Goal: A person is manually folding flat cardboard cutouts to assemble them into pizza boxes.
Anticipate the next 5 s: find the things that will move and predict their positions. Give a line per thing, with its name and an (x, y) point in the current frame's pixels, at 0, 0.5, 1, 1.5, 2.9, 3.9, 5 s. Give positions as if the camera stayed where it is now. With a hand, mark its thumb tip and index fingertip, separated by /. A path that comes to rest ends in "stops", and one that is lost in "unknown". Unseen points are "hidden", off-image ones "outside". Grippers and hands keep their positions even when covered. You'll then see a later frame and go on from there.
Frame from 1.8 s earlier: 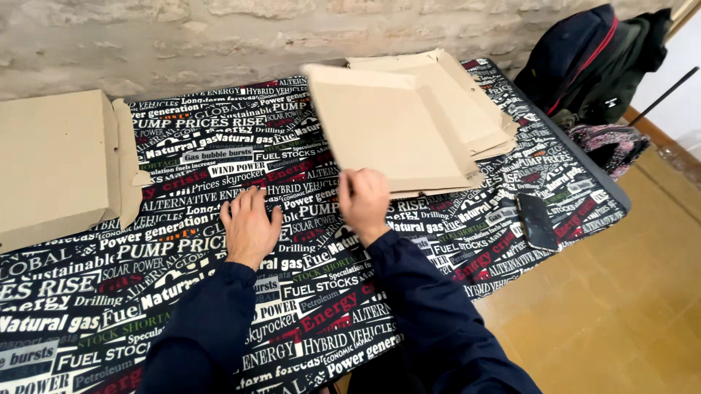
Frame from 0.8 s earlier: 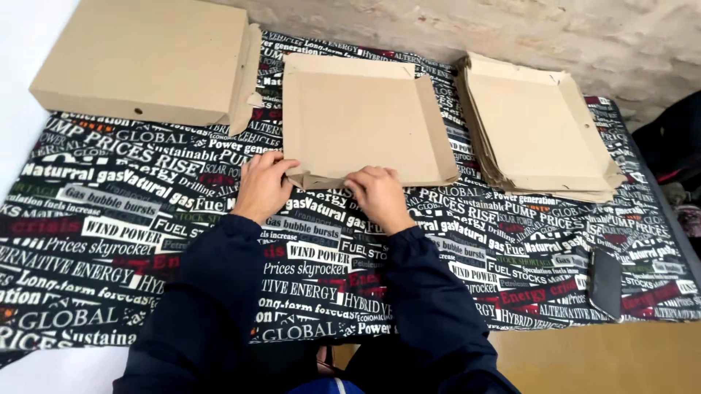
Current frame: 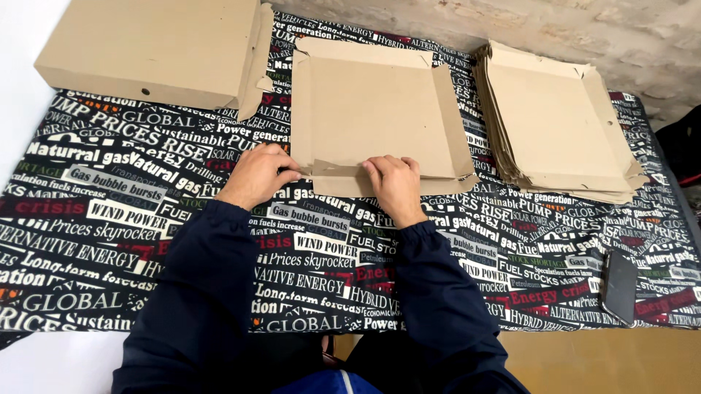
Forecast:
brown cardboard pizza box lid: (372, 115) (378, 112) (380, 112) (383, 111) (391, 120) (358, 132) (373, 117)
flat brown cardboard pizza box base: (375, 120) (375, 120) (375, 120) (375, 120) (392, 124) (358, 135) hidden
left hand: (297, 174)/(297, 172) (317, 170)/(316, 164) (315, 170)/(316, 168) (309, 157)/(303, 148) (332, 187)/(333, 173) (283, 132)/(288, 146) (295, 149)/(295, 139)
right hand: (366, 164)/(366, 165) (366, 163)/(367, 165) (368, 164)/(366, 166) (353, 188)/(363, 168) (356, 182)/(354, 175) (342, 204)/(341, 202) (376, 186)/(365, 180)

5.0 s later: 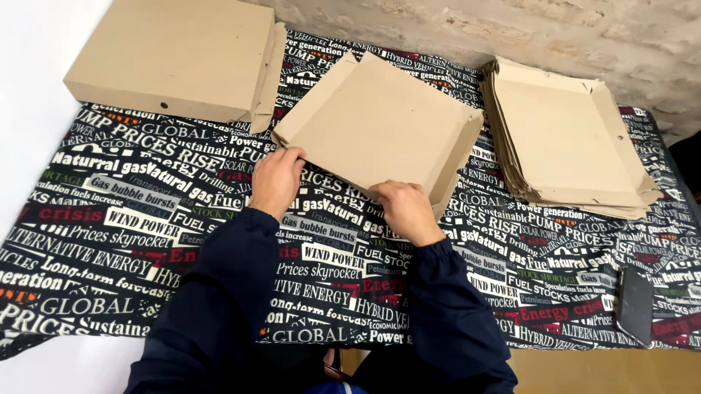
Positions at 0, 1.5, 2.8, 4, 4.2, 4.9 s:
brown cardboard pizza box lid: (380, 131) (411, 127) (415, 125) stops
left hand: (303, 161)/(304, 152) (337, 178)/(337, 175) (340, 175)/(350, 169) (348, 182)/(347, 180) (350, 183)/(349, 182) (332, 170)/(343, 162)
right hand: (382, 199)/(371, 192) (379, 186)/(374, 175) (374, 188)/(374, 175) (372, 189)/(375, 188) stops

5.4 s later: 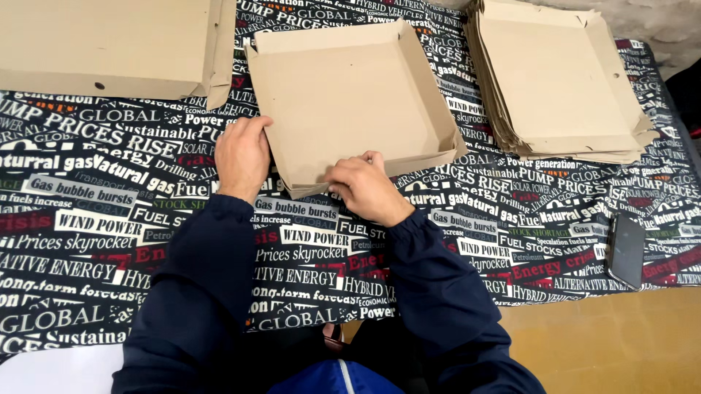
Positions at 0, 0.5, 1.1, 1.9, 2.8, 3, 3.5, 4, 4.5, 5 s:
brown cardboard pizza box lid: (350, 104) (358, 79) (358, 78) (374, 90) (377, 100) (376, 102) (363, 82) stops
left hand: (262, 132)/(270, 120) (329, 168)/(342, 158) (260, 137)/(254, 114) (272, 140)/(273, 123) (320, 159)/(323, 142) (270, 131)/(271, 115) (260, 130)/(261, 119) (281, 128)/(277, 127) (272, 123)/(271, 116) (281, 129)/(284, 118)
right hand: (329, 188)/(329, 185) (355, 158)/(346, 150) (383, 160)/(374, 153) (343, 165)/(332, 162) (353, 173)/(347, 153) (362, 166)/(344, 152) (385, 150)/(367, 136) (363, 152)/(350, 142) (356, 152)/(349, 139) (363, 146)/(357, 141)

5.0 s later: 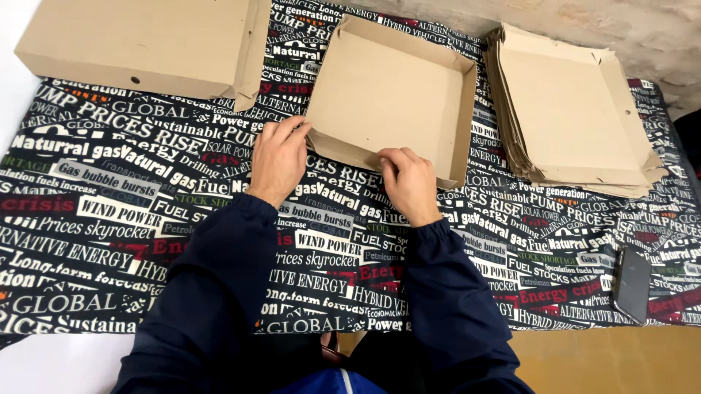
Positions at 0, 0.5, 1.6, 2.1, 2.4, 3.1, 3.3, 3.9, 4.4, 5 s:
brown cardboard pizza box lid: (392, 98) (400, 102) (418, 117) (418, 119) (419, 119) (425, 116) (433, 114) (470, 82) (459, 109) (439, 111)
left hand: (306, 137)/(309, 127) (313, 141)/(320, 132) (331, 165)/(345, 162) (330, 164)/(343, 160) (328, 165)/(350, 151) (333, 165)/(349, 147) (336, 168)/(347, 145) (366, 191)/(355, 147) (358, 177)/(355, 150) (356, 163)/(350, 146)
right hand: (383, 160)/(377, 155) (397, 164)/(388, 162) (360, 178)/(353, 172) (360, 170)/(354, 167) (354, 170)/(348, 166) (352, 165)/(351, 169) (366, 157)/(360, 160) (538, 82)/(545, 80) (556, 154)/(552, 157) (510, 171)/(510, 173)

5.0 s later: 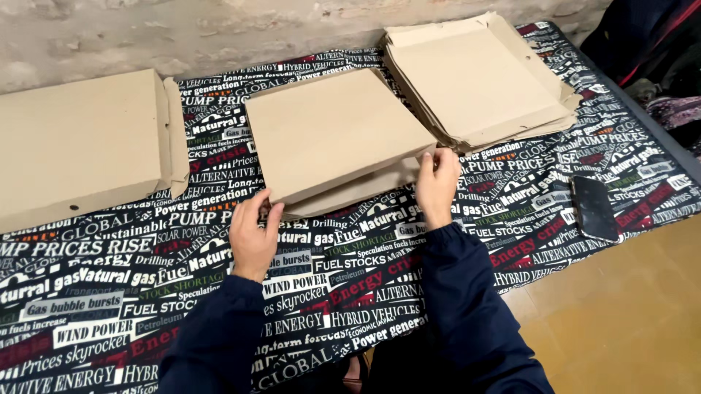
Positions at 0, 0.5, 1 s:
right hand: (427, 155)/(429, 156) (419, 164)/(418, 144) (414, 164)/(414, 143)

